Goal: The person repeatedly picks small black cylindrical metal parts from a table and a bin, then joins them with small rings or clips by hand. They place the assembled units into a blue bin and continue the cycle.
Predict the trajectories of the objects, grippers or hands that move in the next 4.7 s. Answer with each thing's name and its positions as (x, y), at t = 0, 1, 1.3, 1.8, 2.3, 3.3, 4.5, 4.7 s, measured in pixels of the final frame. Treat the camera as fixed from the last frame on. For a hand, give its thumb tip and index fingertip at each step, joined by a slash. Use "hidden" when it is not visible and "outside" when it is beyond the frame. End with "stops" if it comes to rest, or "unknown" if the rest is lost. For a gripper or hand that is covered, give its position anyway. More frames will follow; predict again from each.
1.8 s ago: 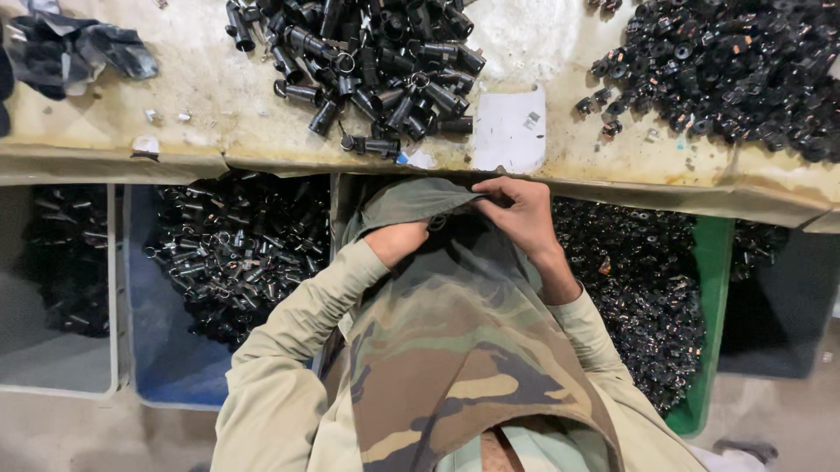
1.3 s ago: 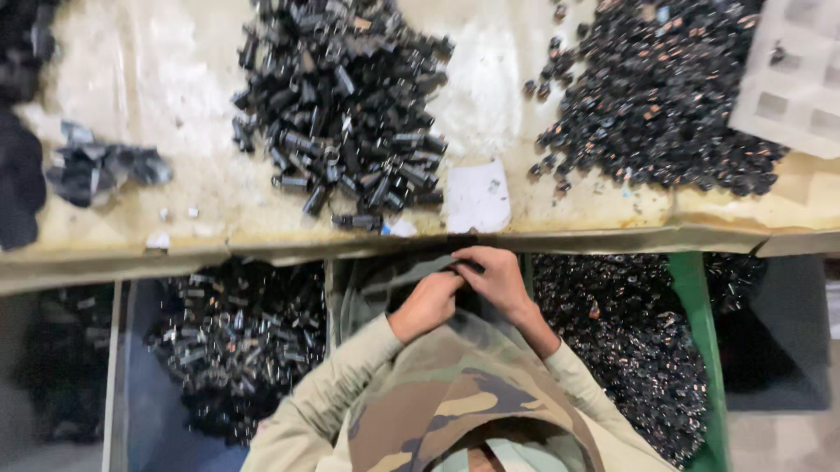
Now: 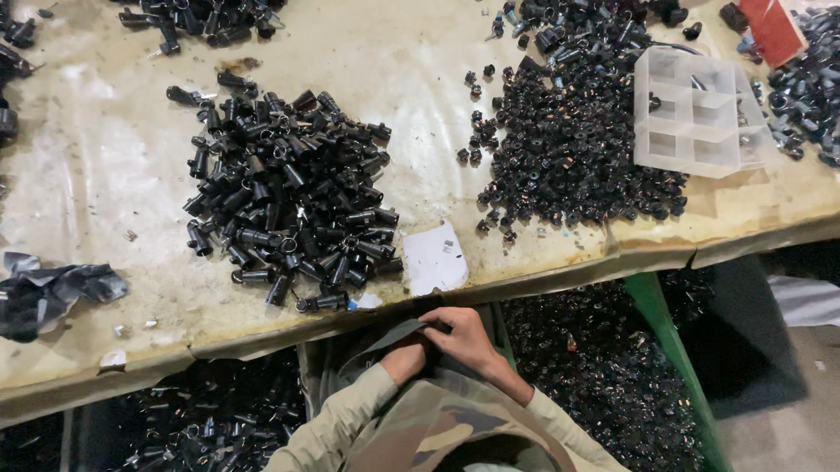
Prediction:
black lock barrel: (375, 131) (375, 131) (375, 131) (381, 135) (360, 106) hidden hidden hidden
left hand: (435, 339)/(443, 327) (387, 367)/(387, 344) (402, 301)/(405, 280) (388, 140)/(396, 125) (380, 113)/(368, 89) (433, 386)/(442, 383) (440, 345)/(448, 323) (440, 353)/(442, 335)
right hand: (421, 327)/(419, 314) (516, 354)/(549, 351) (506, 338)/(525, 334) (514, 317)/(518, 312) (540, 305)/(532, 296) (527, 327)/(525, 329) (424, 333)/(423, 319) (427, 327)/(425, 310)

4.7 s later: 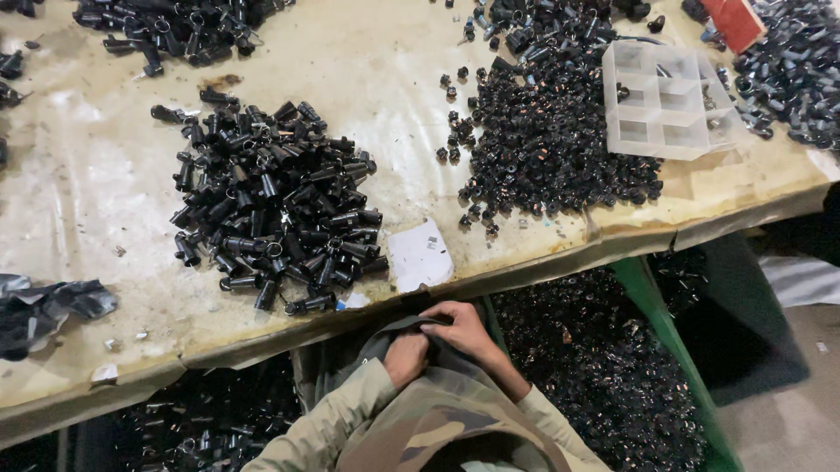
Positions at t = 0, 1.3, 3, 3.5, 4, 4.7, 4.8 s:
left hand: (435, 352)/(436, 333) (394, 305)/(389, 292) unknown
right hand: (418, 325)/(416, 308) (419, 295)/(411, 285) (416, 354)/(413, 339) (419, 356)/(418, 325) (430, 343)/(423, 328) (512, 352)/(524, 354) (503, 353)/(518, 352)

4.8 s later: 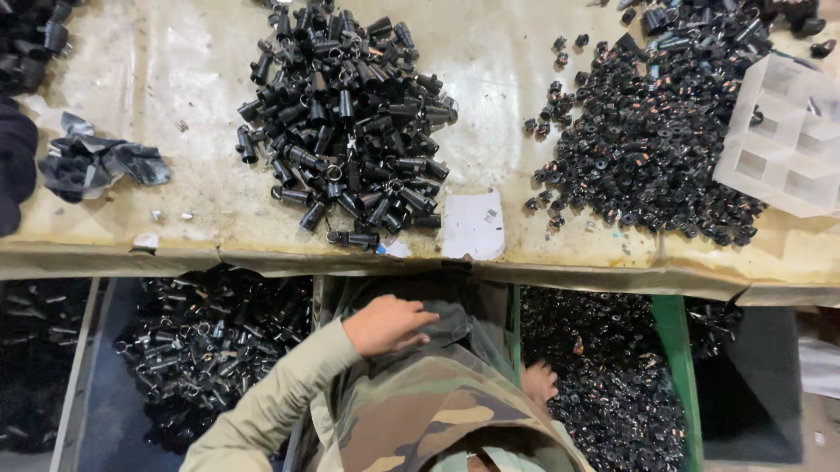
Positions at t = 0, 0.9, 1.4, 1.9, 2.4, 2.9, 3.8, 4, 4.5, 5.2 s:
black lock barrel: hidden (424, 80) (430, 165) (425, 300) (429, 312) (426, 327) hidden hidden hidden hidden
black lock barrel: (361, 239) (361, 239) (361, 239) (361, 239) (361, 239) (361, 239) (369, 244) (346, 236) (428, 332) hidden
handful of small black switch inserts: hidden (567, 345) (592, 344) (461, 329) (476, 318) (460, 331) (467, 341) (487, 347) (467, 333) (455, 338)
left hand: (426, 339)/(433, 317) (445, 123)/(447, 99) (437, 183)/(437, 154) (425, 305)/(440, 270) (437, 328)/(447, 285) (420, 344)/(426, 294) (373, 261)/(368, 237) (364, 245)/(353, 222) (431, 351)/(434, 305) (395, 335)/(386, 310)
right hand: (517, 344)/(530, 348) (581, 316)/(577, 306) (615, 324)/(606, 318) (472, 300)/(445, 300) (461, 318)/(468, 317) (443, 328)/(444, 318) (480, 319)/(452, 313) (496, 323)/(476, 319) (450, 334)/(458, 325) (446, 324)/(438, 319)

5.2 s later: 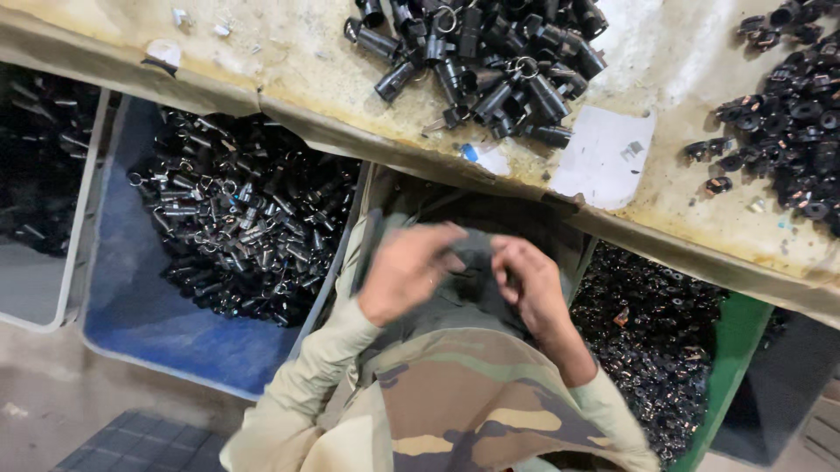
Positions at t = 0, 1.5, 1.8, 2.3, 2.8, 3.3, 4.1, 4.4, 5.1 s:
black lock barrel: (395, 80) (476, 272) hidden hidden hidden hidden hidden hidden hidden
black lock barrel: (377, 42) (377, 42) (377, 42) (378, 43) (465, 279) (477, 257) hidden hidden hidden
black lock barrel: (492, 101) (492, 101) (492, 101) (492, 101) (492, 101) (492, 101) (492, 101) (499, 95) (488, 261)
handful of small black switch inserts: (512, 278) (513, 282) (499, 272) (517, 289) (525, 299) (520, 263) (525, 284) (502, 282) (512, 287)
left hand: (455, 261)/(456, 232) (468, 287)/(490, 244) (439, 262)/(442, 228) (362, 92)/(384, 45) (471, 303)/(495, 263) (480, 278)/(498, 225) (321, 207)/(313, 200) (504, 116)/(467, 100) (480, 274)/(508, 242)
right hand: (507, 260)/(497, 251) (499, 278)/(502, 268) (498, 259)/(487, 252) (527, 280)/(513, 263) (523, 293)/(515, 286) (496, 261)/(501, 249) (539, 275)/(510, 271) (508, 286)/(492, 272) (510, 295)/(512, 281)

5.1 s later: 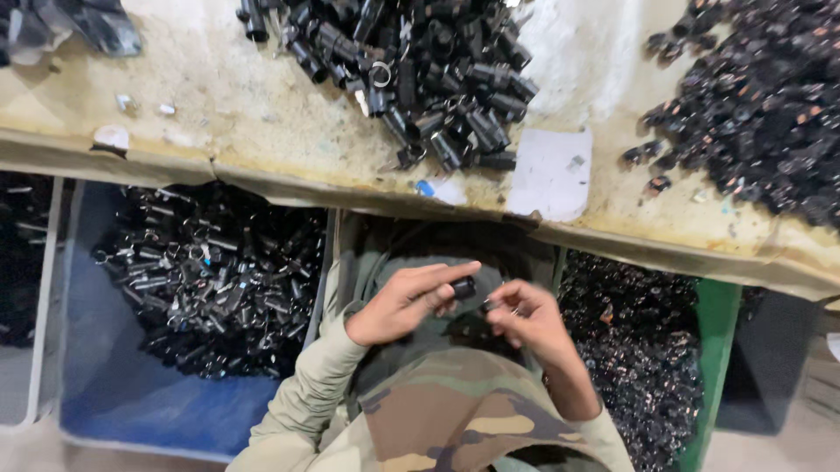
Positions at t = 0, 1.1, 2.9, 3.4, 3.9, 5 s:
black lock barrel: (497, 161) (497, 161) (497, 161) (497, 161) (497, 161) (518, 149)
left hand: (453, 301)/(474, 265) (378, 237)/(392, 224) (231, 208)/(203, 182) unknown
right hand: (489, 313)/(490, 299) (486, 312)/(479, 301) (543, 286)/(581, 271) (548, 277)/(557, 260) (558, 265)/(560, 257) (639, 294)/(624, 275)

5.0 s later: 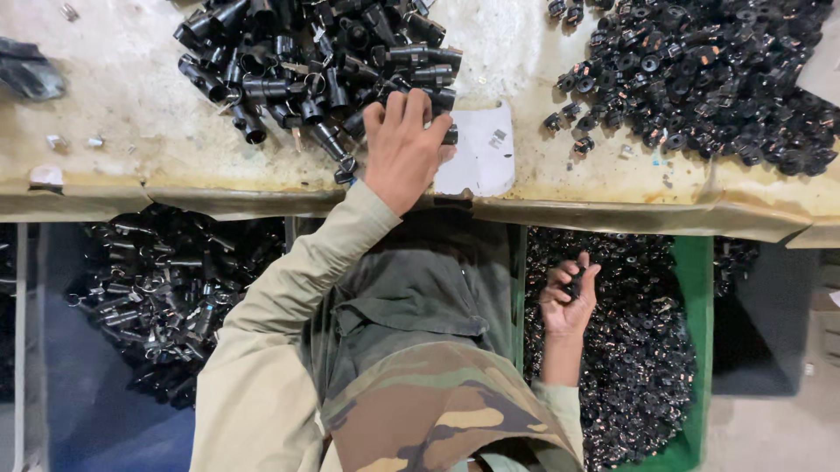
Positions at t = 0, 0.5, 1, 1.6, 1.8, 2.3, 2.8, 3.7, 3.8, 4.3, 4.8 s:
black lock barrel: (445, 134) (426, 259) (413, 283) (274, 278) hidden hidden hidden hidden hidden hidden hidden
black lock barrel: (248, 125) (248, 125) (248, 125) (248, 125) (248, 125) (208, 139) (407, 277) hidden hidden hidden hidden
black lock barrel: (329, 142) (329, 142) (329, 142) (329, 142) (329, 142) (329, 142) (329, 142) (329, 142) (329, 142) (334, 229) (395, 287)
handful of small black switch inserts: (574, 281) (471, 299) (458, 280) (462, 283) (463, 284) (471, 300) (454, 275) (463, 290) (456, 289) (474, 304) (452, 279)
left hand: (452, 153)/(446, 120) (421, 281)/(437, 245) (419, 303)/(417, 247) (300, 270)/(284, 256) (266, 247)/(245, 239) (247, 136)/(205, 131) (414, 299)/(410, 249) (319, 226)/(296, 211) (354, 191)/(319, 173) (360, 244)/(350, 213) (408, 304)/(399, 246)
right hand: (604, 262)/(587, 245) (489, 277)/(463, 287) (435, 289)/(437, 277) (461, 274)/(451, 264) (458, 293)/(450, 275) (467, 303)/(458, 289) (433, 281)/(439, 268) (476, 285)/(452, 283) (475, 284)/(449, 280) (474, 303)/(467, 290) (426, 287)/(425, 275)

